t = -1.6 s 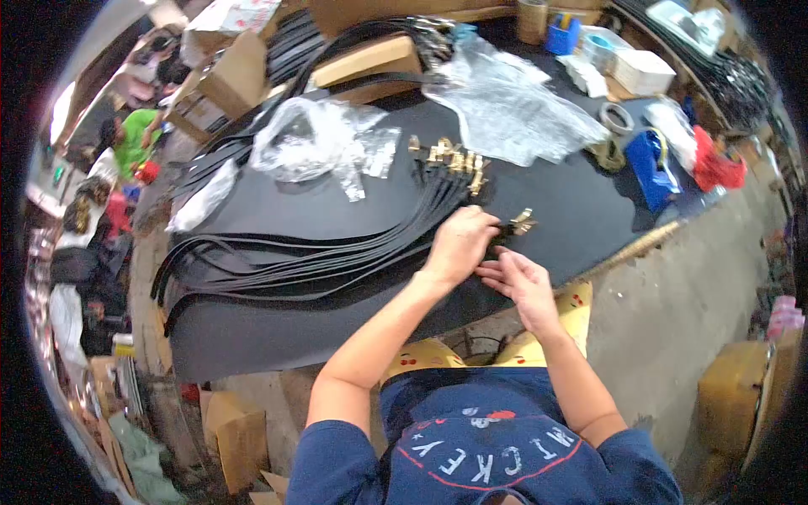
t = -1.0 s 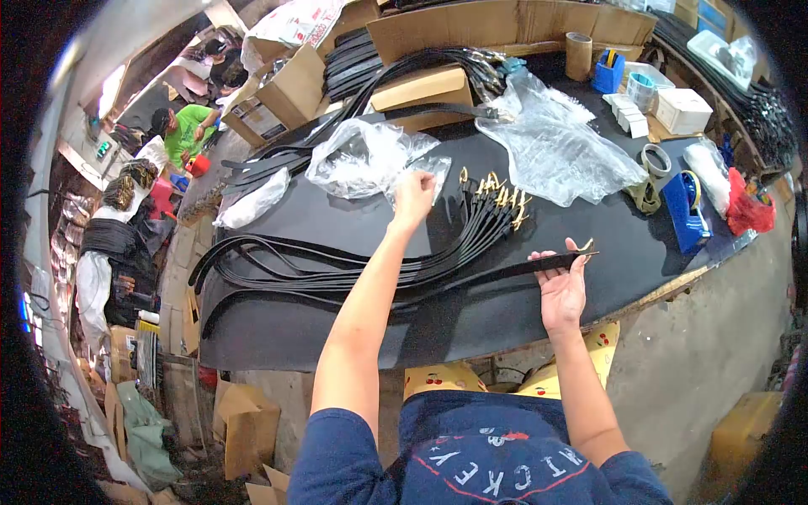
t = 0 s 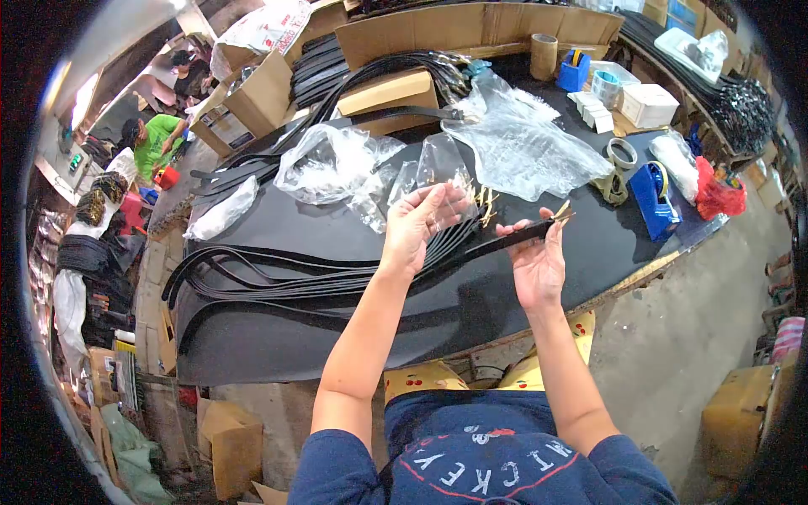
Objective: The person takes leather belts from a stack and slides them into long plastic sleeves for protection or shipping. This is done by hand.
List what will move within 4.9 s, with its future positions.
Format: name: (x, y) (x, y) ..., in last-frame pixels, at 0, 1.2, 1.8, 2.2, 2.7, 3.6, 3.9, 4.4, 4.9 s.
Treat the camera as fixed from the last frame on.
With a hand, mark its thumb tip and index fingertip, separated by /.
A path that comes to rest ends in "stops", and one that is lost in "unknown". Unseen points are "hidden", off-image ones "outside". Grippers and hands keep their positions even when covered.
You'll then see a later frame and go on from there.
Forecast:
black leather belt with gold buckle: (414, 280) (469, 363) (474, 366) (444, 372) (411, 368) (420, 366) (423, 365) stops
small clear plastic sleeve: (442, 174) (555, 183) (554, 203) (451, 159) (373, 182) (388, 151) (396, 158) (410, 185) (427, 212)
left hand: (439, 188)/(449, 187) (545, 160)/(547, 163) (552, 194)/(552, 196) (462, 188)/(463, 179) (371, 197)/(379, 199) (405, 196)/(422, 192) (408, 197)/(432, 211) (424, 230)/(428, 247) (443, 254)/(433, 280)
right hand: (562, 225)/(543, 209) (563, 226)/(550, 228) (546, 226)/(535, 232) (490, 227)/(478, 227) (432, 265)/(426, 265) (445, 267)/(440, 268) (451, 268)/(446, 270) (455, 267)/(450, 270) (464, 266)/(466, 247)

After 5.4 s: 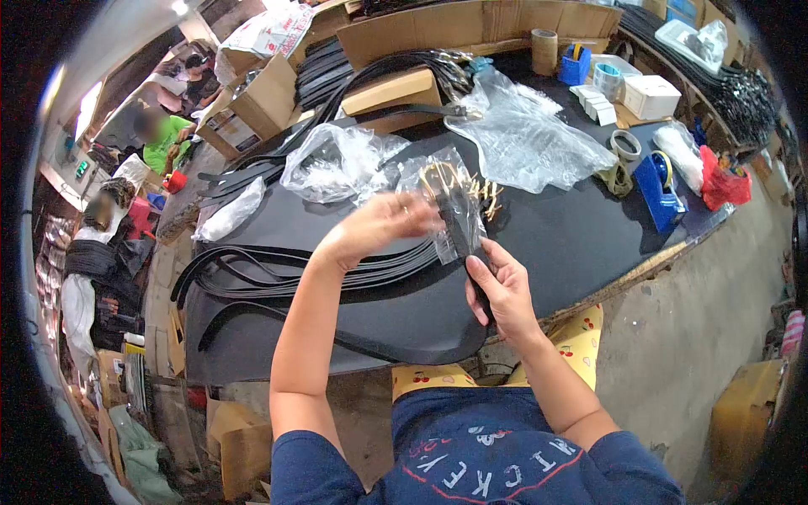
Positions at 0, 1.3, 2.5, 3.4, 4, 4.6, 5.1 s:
black leather belt with gold buckle: (436, 360) (470, 315) (489, 292) (498, 286) (503, 297) (499, 298) (505, 294)
small clear plastic sleeve: (448, 202) (603, 211) (608, 207) (619, 220) (613, 210) (613, 198) (613, 200)
left hand: (425, 201)/(438, 212) (558, 216)/(556, 215) (566, 223)/(569, 209) (583, 229)/(588, 212) (582, 239)/(588, 205) (576, 226)/(578, 219) (576, 223)/(577, 217)
right hand: (470, 259)/(461, 241) (573, 230)/(572, 234) (578, 237)/(577, 232) (582, 246)/(589, 247) (577, 248)/(583, 240) (584, 221)/(586, 217) (584, 222)/(586, 218)

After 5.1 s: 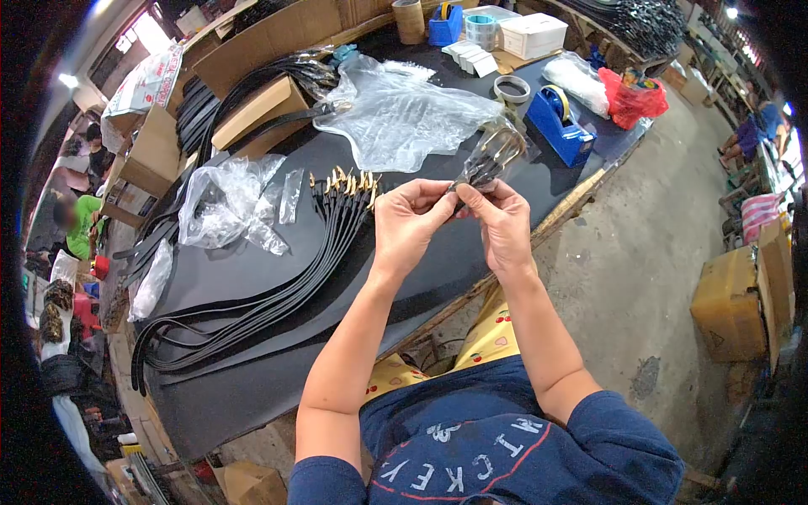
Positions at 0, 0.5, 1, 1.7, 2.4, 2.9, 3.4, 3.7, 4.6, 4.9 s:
black leather belt with gold buckle: (398, 293) (397, 279) (407, 273) (405, 273) (407, 274) (395, 269) (354, 300) (356, 309) stops
small clear plastic sleeve: (492, 154) (486, 157) (499, 161) (497, 161) (494, 158) (473, 143) (469, 151) stops
strip of clear tape: hidden hidden hidden hidden (590, 142) (591, 137) (509, 204) (460, 193) stops
left hand: (453, 194)/(456, 185) (456, 191)/(453, 186) (461, 198)/(461, 194) (457, 197)/(458, 192) (456, 192)/(457, 186) (436, 183)/(436, 180) (443, 188)/(441, 177) (449, 198)/(440, 173) (454, 201)/(444, 180) (450, 202)/(443, 182)
right hand: (464, 189)/(466, 184) (547, 159)/(537, 156) (588, 128)/(587, 135) (590, 131)/(588, 132) (606, 151)/(598, 148) (594, 151)/(589, 158) (515, 200)/(517, 213) (467, 193)/(472, 205) stops

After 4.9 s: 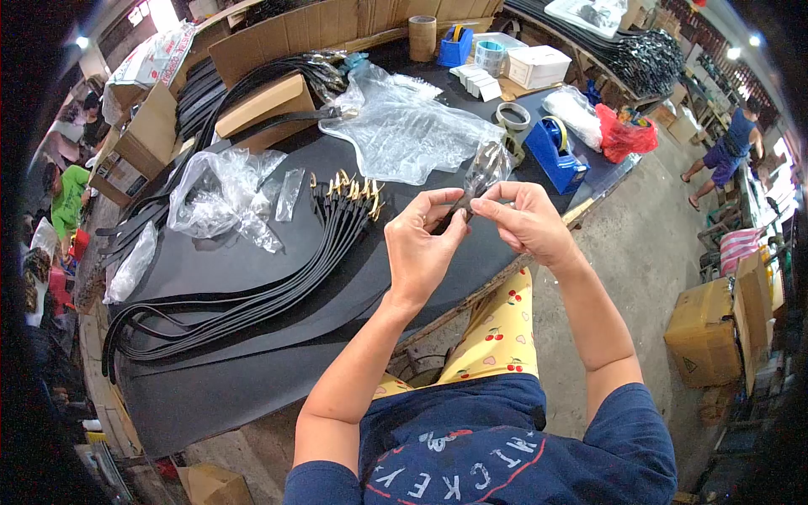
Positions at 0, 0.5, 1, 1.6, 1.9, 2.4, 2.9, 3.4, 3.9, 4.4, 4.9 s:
black leather belt with gold buckle: (360, 313) (358, 315) (370, 306) (379, 300) (378, 301) (295, 339) (295, 346) (357, 336) (367, 316) (346, 302) (343, 300)
small clear plastic sleeve: (487, 170) (485, 168) (498, 169) (502, 172) (501, 169) (504, 164) (512, 189) (528, 213) (524, 207) (495, 222) (502, 219)
strip of clear tape: (467, 205) (467, 202) (485, 204) (498, 207) (488, 209) (491, 204) (487, 217) (504, 239) (504, 225) (473, 234) hidden
left hand: (461, 214)/(455, 194) (460, 215)/(455, 191) (471, 219)/(473, 193) (472, 220)/(475, 197) (472, 221)/(471, 196) (464, 220)/(469, 201) (467, 232)/(471, 211) (493, 248)/(500, 225) (482, 253)/(493, 231) (438, 265)/(439, 244) (436, 264)/(438, 245)
right hand: (478, 202)/(482, 216) (479, 199)/(481, 215) (487, 219)/(492, 223) (493, 219)/(503, 196) (493, 217)/(503, 194) (488, 221)/(502, 193) (490, 232)/(496, 194) (492, 234)/(476, 191) (549, 205)/(523, 197) (516, 203)/(536, 179) (464, 256)/(470, 222)

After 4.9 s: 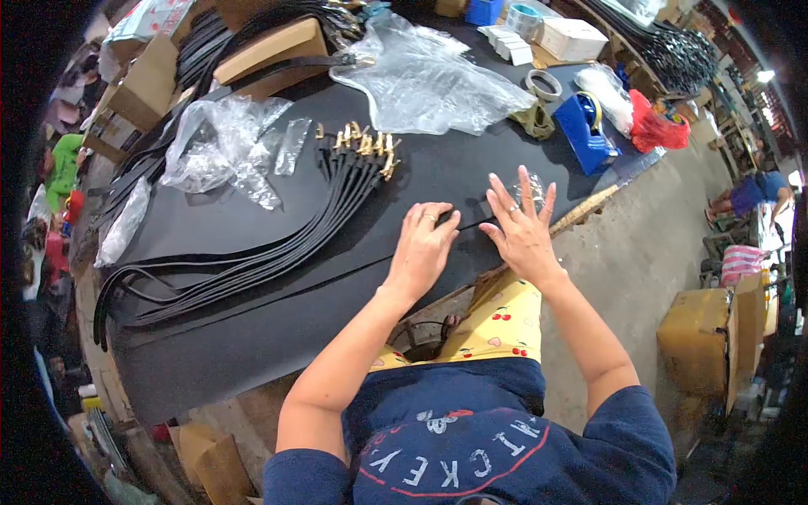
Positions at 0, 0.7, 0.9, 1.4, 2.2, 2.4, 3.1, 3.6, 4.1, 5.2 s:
black leather belt with gold buckle: (347, 274) (316, 286) (307, 290) (318, 275) stops
small clear plastic sleeve: (292, 146) (292, 146) (292, 146) (292, 138) (395, 179) (413, 180) (399, 184) (387, 173) (318, 199) (408, 186)
left hand: (452, 235)/(456, 215) (452, 237)/(455, 220) (441, 240)/(443, 215) (298, 158)/(285, 148) (371, 179)/(374, 174) (388, 197)/(388, 187) (376, 202)/(374, 192) (373, 218)/(379, 208) (326, 223)/(330, 211) (402, 208)/(409, 206)
right hand: (483, 229)/(493, 192) (486, 227)/(489, 203) (478, 230)/(476, 207) (463, 244)/(458, 230) (400, 184)/(403, 167) (403, 187)/(410, 172) (399, 202)/(404, 208) (379, 212)/(381, 211) (391, 188)/(385, 164) (439, 165)/(410, 157)

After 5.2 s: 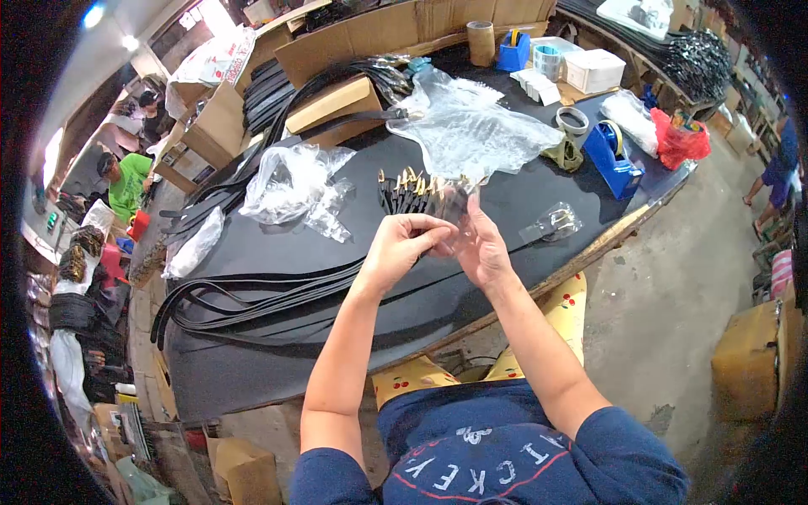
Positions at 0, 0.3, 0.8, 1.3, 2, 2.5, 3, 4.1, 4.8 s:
black leather belt with gold buckle: (385, 300) (384, 283) (349, 345) (348, 346) (353, 342) (350, 347) (351, 344) (351, 344) (345, 348)
small clear plastic sleeve: (452, 215) (427, 198) (323, 187) (312, 184) (316, 190) (306, 197) (307, 207) (330, 238) (328, 250)
left hand: (447, 231)/(453, 231) (433, 218)/(442, 214) (310, 188)/(315, 183) (296, 187)/(310, 186) (317, 211)/(319, 204) (313, 218)/(311, 207) (317, 236)/(313, 218) (338, 265)/(343, 228) (348, 290)/(357, 228)
right hand: (476, 198)/(453, 193) (484, 183)/(465, 176) (369, 219)/(365, 229) (351, 220)/(351, 228) (343, 233)/(357, 201) (358, 237)/(356, 217) (365, 262)/(366, 256) (370, 261)/(370, 230) (363, 280)/(351, 268)

